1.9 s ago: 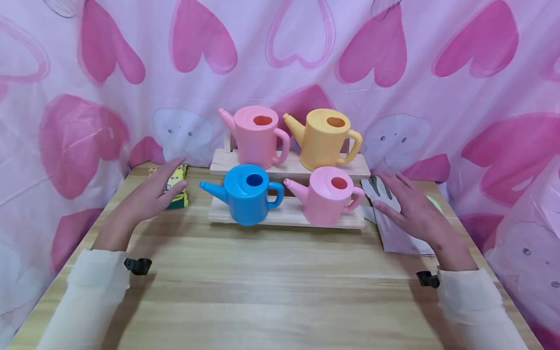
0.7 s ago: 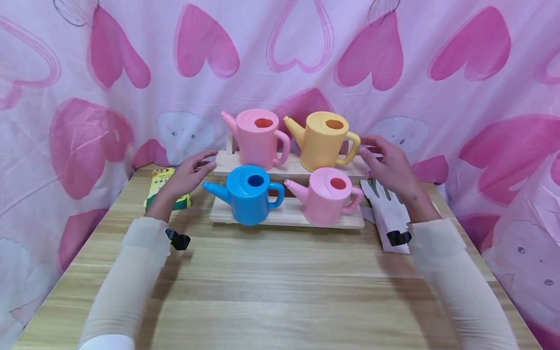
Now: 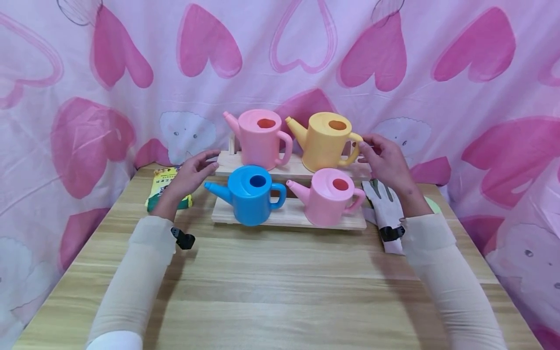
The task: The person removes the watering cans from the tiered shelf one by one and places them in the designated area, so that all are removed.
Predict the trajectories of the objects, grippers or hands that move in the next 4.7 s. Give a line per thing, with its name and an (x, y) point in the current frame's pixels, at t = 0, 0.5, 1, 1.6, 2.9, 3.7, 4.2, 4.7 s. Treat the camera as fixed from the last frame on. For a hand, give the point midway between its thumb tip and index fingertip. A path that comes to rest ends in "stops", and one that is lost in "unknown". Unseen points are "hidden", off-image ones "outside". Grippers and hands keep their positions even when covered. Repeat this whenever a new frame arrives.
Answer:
yellow watering can: (326, 142) (325, 142) (333, 134) (347, 125) (237, 245) (225, 246) (217, 244) (217, 244)
right hand: (359, 140) (360, 141) (367, 134) (387, 131) (279, 250) (253, 257) (245, 256) (245, 255)

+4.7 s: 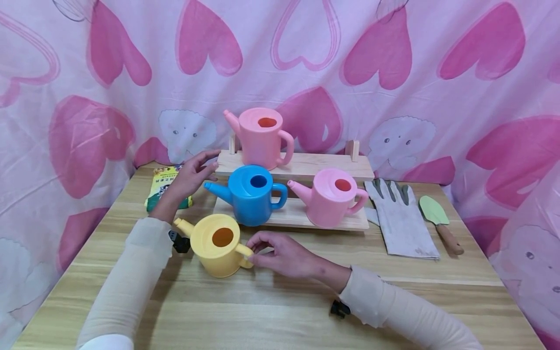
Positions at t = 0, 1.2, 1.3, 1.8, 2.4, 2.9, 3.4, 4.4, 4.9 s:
coral pink watering can: (261, 138) (261, 138) (261, 138) (261, 138) (260, 138) (261, 138) (261, 138) (261, 133) (272, 170)
right hand: (246, 257) (285, 161) (289, 150) (289, 134) (283, 137) (284, 139) (284, 138) (295, 137) (310, 173)

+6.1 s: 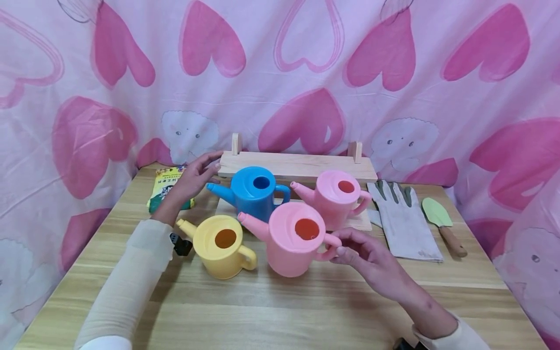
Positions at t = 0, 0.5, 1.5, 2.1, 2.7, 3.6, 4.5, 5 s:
coral pink watering can: (294, 239) (292, 248) stops
right hand: (332, 246) (325, 256) (323, 259) (328, 252) (373, 204) (369, 189) (362, 193) (364, 195)

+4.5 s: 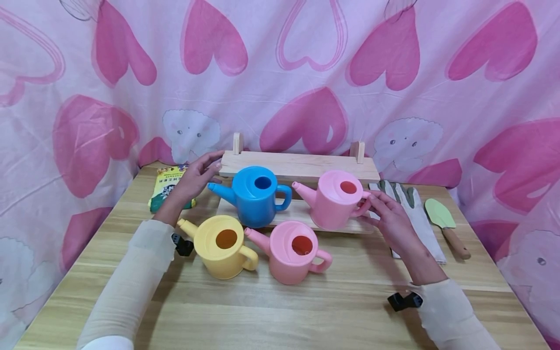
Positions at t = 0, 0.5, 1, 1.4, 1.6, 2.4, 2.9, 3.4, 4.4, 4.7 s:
light pink watering can: (337, 199) (339, 200) (347, 202) (355, 217) (358, 222) (358, 239) (353, 246) stops
right hand: (365, 194) (367, 195) (379, 204) (390, 217) (394, 224) (392, 249) (383, 253) (377, 253) stops

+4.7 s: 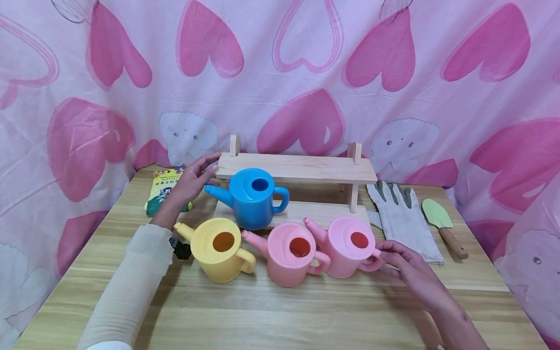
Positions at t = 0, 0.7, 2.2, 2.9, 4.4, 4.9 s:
blue watering can: (253, 198) (253, 198) (253, 198) (253, 199) (253, 194) (262, 182)
right hand: (376, 250) (375, 213) (283, 189) (275, 192) (278, 190) (292, 177)

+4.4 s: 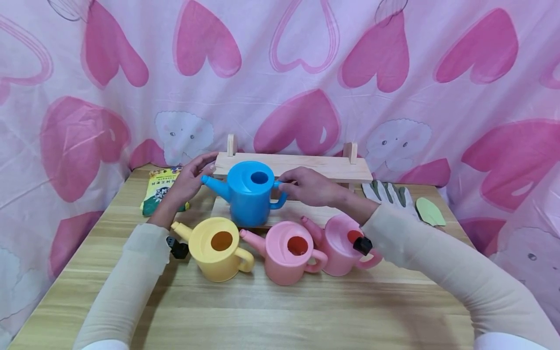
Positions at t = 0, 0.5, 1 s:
blue watering can: (250, 193) (260, 181) (293, 168)
right hand: (276, 189) (290, 176) (326, 165)

